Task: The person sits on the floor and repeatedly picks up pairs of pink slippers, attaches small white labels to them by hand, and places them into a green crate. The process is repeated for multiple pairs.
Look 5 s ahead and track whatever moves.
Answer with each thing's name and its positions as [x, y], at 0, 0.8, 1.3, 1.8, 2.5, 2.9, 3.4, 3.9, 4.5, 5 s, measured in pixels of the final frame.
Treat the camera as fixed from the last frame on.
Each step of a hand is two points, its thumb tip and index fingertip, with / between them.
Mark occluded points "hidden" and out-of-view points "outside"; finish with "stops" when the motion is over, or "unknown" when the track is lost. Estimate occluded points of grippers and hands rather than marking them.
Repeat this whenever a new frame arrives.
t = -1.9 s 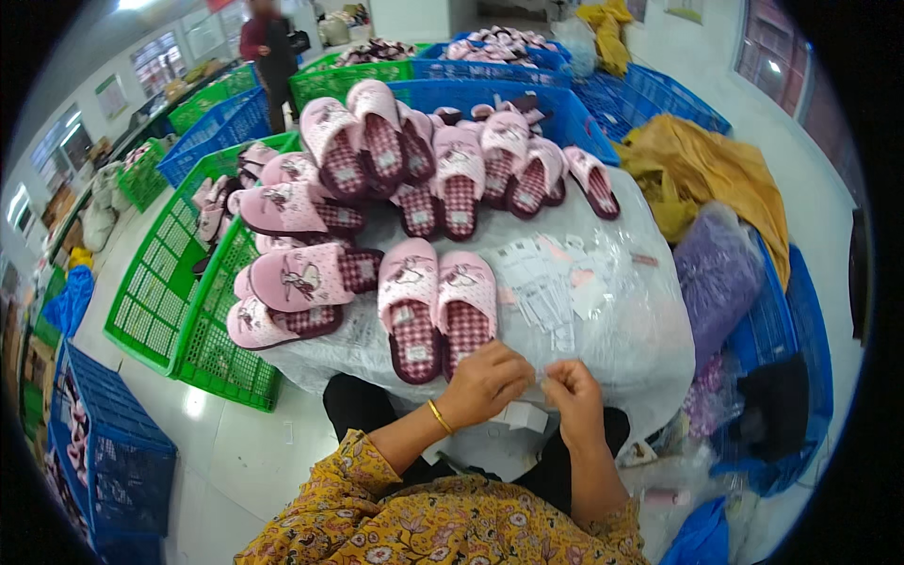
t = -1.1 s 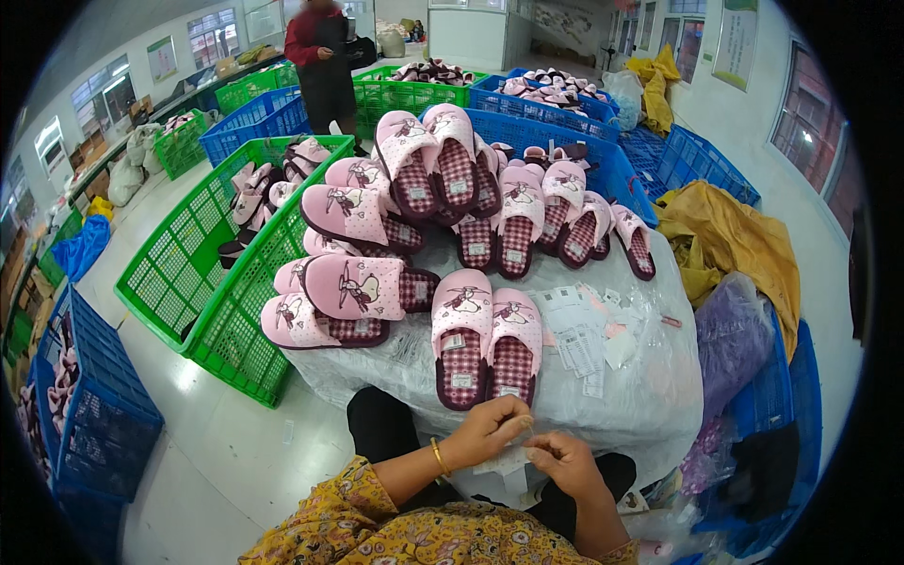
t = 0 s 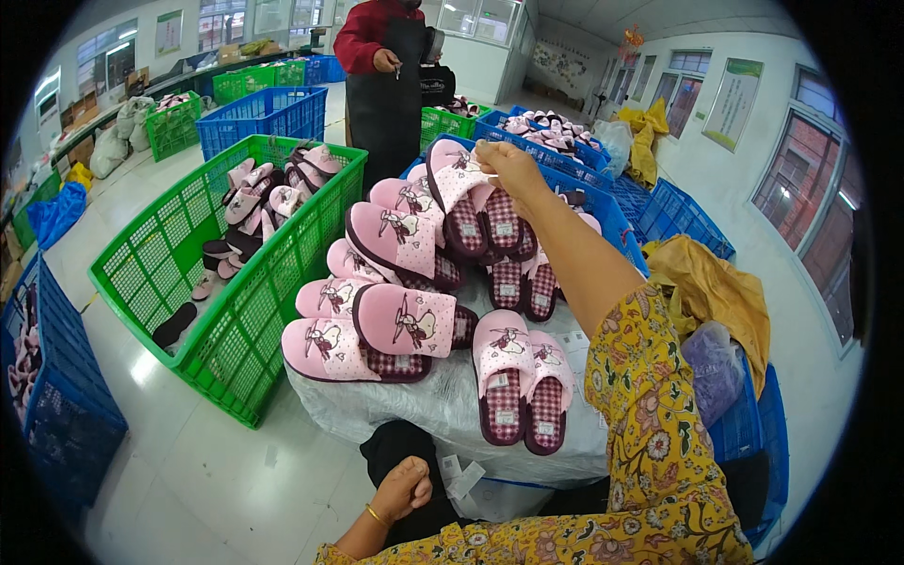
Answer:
metal scissors: [397, 68] [469, 118] [653, 283] [692, 484] hidden hidden hidden hidden hidden hidden
white QR label on plastic string: [459, 477] [458, 471] [465, 474] [457, 475] [443, 484] [465, 489] [556, 502] [559, 509] [568, 495] [576, 485]
left hand: [422, 465]/[424, 473] [419, 470]/[427, 470] [415, 466]/[419, 466] [419, 456]/[423, 457] [411, 459]/[412, 460] [457, 478]/[454, 480] [560, 492]/[560, 495] [563, 495]/[564, 497] [562, 492]/[566, 483] [582, 408]/[584, 403]
right hand: [476, 144]/[474, 157] [465, 119]/[453, 137] [579, 271]/[561, 283] [661, 491]/[649, 491] [619, 513]/[623, 517] [610, 524]/[609, 523] [571, 494]/[572, 486] [591, 484]/[584, 485] [603, 485]/[593, 485] [595, 490]/[590, 487]

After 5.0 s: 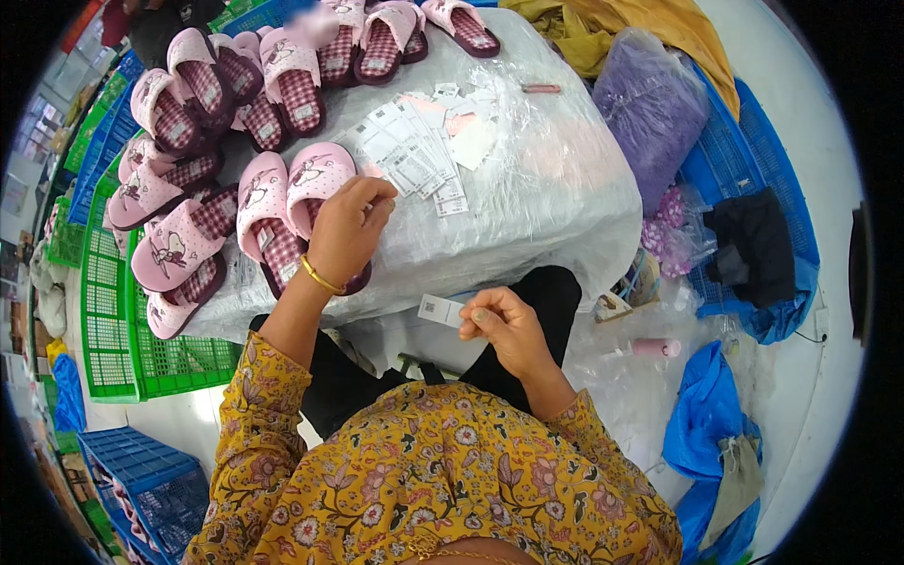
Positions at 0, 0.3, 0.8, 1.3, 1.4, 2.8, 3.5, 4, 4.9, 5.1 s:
white QR label on plastic string: [442, 311] [444, 309] [453, 309] [465, 304] [466, 304] [477, 296] [491, 289] [492, 290] [457, 297] [458, 291]
pink and white hang tags: hidden hidden hidden hidden hidden hidden hidden hidden [415, 150] [441, 180]
left hand: [388, 209]/[390, 200] [400, 225]/[401, 219] [346, 143]/[348, 139] [332, 137]/[331, 136] [335, 139]/[332, 137] [424, 95]/[428, 86] [434, 90]/[421, 84] [426, 75]/[418, 84] [420, 127]/[415, 136] [431, 157]/[431, 168]
right hand: [476, 311]/[472, 306] [480, 309]/[477, 307] [493, 301]/[491, 298] [502, 297]/[499, 294] [502, 297]/[499, 294] [506, 294]/[503, 293] [553, 291]/[548, 290] [573, 294]/[566, 292] [495, 248]/[489, 234] [470, 217]/[470, 202]

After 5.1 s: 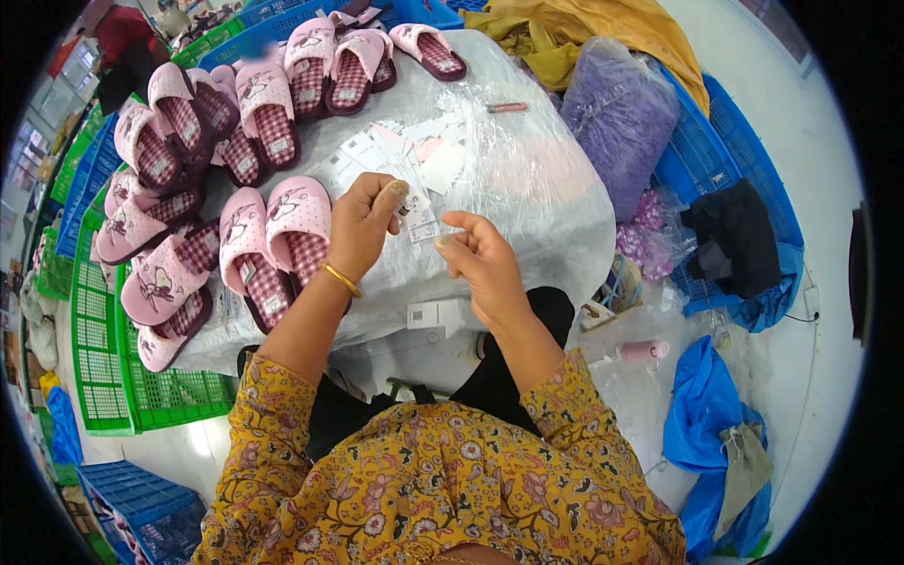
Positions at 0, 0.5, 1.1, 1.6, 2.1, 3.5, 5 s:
white QR label on plastic string: [434, 314] [427, 314] [423, 325] [407, 343] [405, 351] [377, 380] [402, 318]
pink and white hang tags: [411, 206] [413, 235] [427, 270] [417, 310] [418, 324] [406, 348] [376, 344]
left hand: [400, 185]/[401, 195] [398, 223]/[405, 230] [402, 264]/[415, 267] [413, 305]/[412, 300] [406, 309]/[401, 302] [395, 348]/[406, 329] [366, 328]/[395, 316]
right hand: [440, 241]/[440, 226] [428, 248]/[424, 237] [433, 270]/[432, 265] [421, 309]/[425, 302] [419, 313]/[422, 303] [467, 196]/[465, 190] [435, 239]/[432, 228]

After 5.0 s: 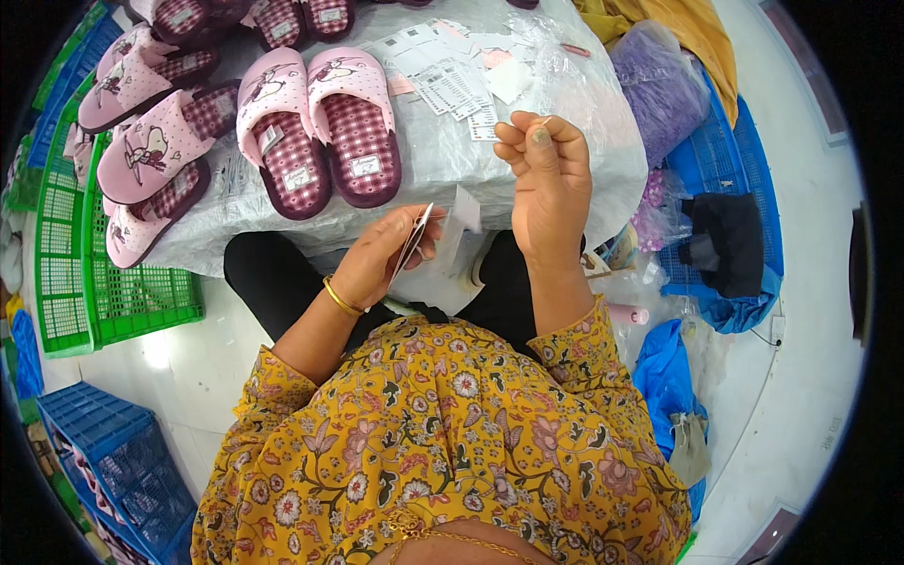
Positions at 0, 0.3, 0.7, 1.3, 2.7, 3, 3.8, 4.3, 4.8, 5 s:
pink slipper with plaid insole: [355, 127] [355, 127] [355, 127] [355, 127] [355, 109] [358, 119] [360, 120] [361, 117] [357, 111] [353, 108]
white QR label on plastic string: [465, 212] [452, 211] [448, 220] [422, 242] [339, 247] [352, 241] [348, 239] [350, 241] [347, 236] [345, 234]
pink and white hang tags: [414, 240] [416, 228] [424, 273] [400, 275] [341, 259] [357, 251] [352, 250] stops
left hand: [410, 219]/[438, 214] [420, 246]/[432, 211] [400, 227]/[423, 219] [401, 250]/[402, 249] [326, 130]/[324, 125] [321, 128]/[323, 127] [323, 128]/[333, 122] [330, 137]/[334, 126] [314, 118]/[313, 111] [298, 124]/[295, 114]
right hand: [540, 134]/[533, 124] [536, 143]/[532, 134] [529, 160]/[524, 150] [515, 160]/[510, 151] [345, 127]/[345, 131] [342, 141]/[348, 127] [339, 146]/[347, 128] [334, 143]/[348, 132] [338, 128]/[337, 119] [335, 126]/[334, 127]

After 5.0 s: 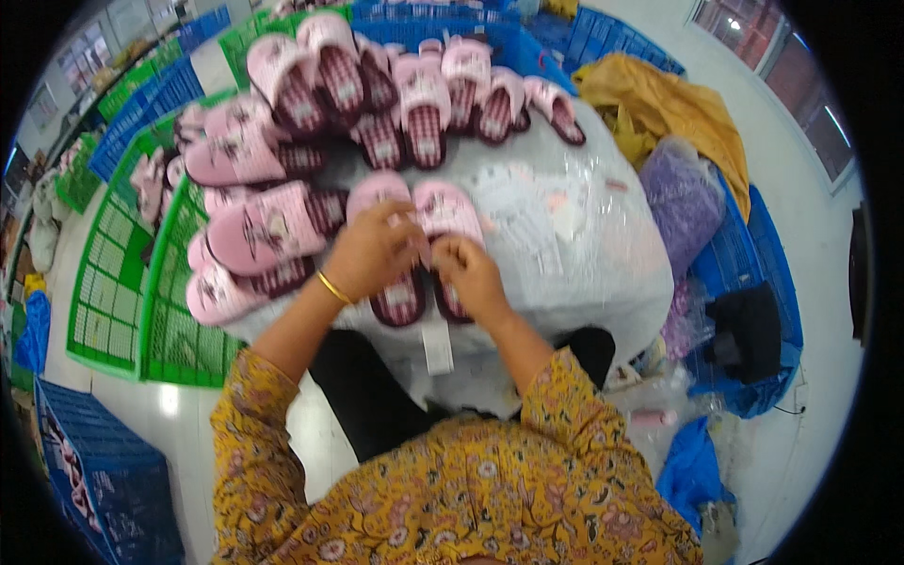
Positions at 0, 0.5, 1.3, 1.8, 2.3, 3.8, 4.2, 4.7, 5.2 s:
pink slipper with plaid insole: [387, 249] [389, 252] [391, 254] [388, 249] [386, 250] [421, 256] stops
pink slipper with plaid insole: [451, 240] [450, 246] [452, 243] [451, 244] [448, 247] [477, 244] stops
white QR label on plastic string: [436, 345] [432, 344] [432, 345] [433, 347] [434, 348] [467, 350] [462, 344] [514, 278] [488, 287]
pink and white hang tags: [438, 356] [431, 355] [433, 356] [434, 358] [434, 359] [458, 360] [460, 351] [524, 285] [504, 305]
left hand: [411, 248]/[410, 239] [390, 257]/[406, 245] [396, 261]/[411, 249] [402, 257]/[402, 252] [389, 252]/[392, 242] [439, 233]/[441, 241] [434, 236]/[441, 237] [438, 245]/[443, 249] [441, 259]/[447, 259]
right hand: [438, 254]/[435, 254] [425, 265]/[430, 252] [424, 263]/[430, 251] [415, 260]/[424, 248] [413, 267]/[423, 247] [465, 344]/[476, 318] [468, 340]/[472, 328] [534, 300]/[533, 288] [504, 310]/[511, 284]

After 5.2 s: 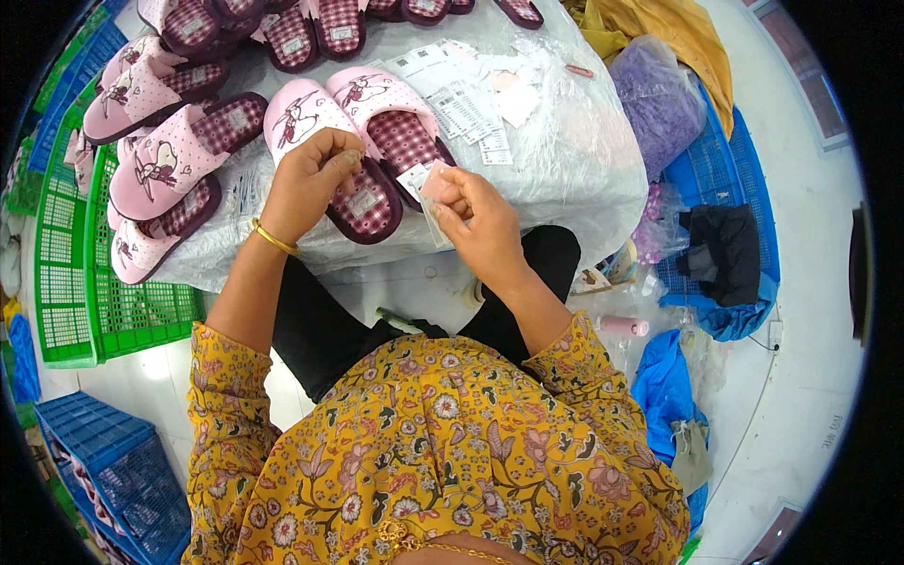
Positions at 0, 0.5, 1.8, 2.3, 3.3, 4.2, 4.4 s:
pink and white hang tags: [439, 202] [439, 209] [433, 212] [431, 212] [438, 194] [444, 170] [445, 170]
left hand: [355, 153]/[363, 152] [366, 169]/[373, 164] [401, 178]/[407, 164] [401, 181]/[405, 170] [379, 174]/[386, 155] [363, 191]/[371, 179] [360, 191]/[368, 180]
right hand: [439, 208]/[446, 176] [435, 185]/[439, 167] [412, 182]/[419, 159] [413, 181]/[418, 158] [426, 209]/[442, 154] [460, 192]/[460, 168] [458, 197]/[460, 173]

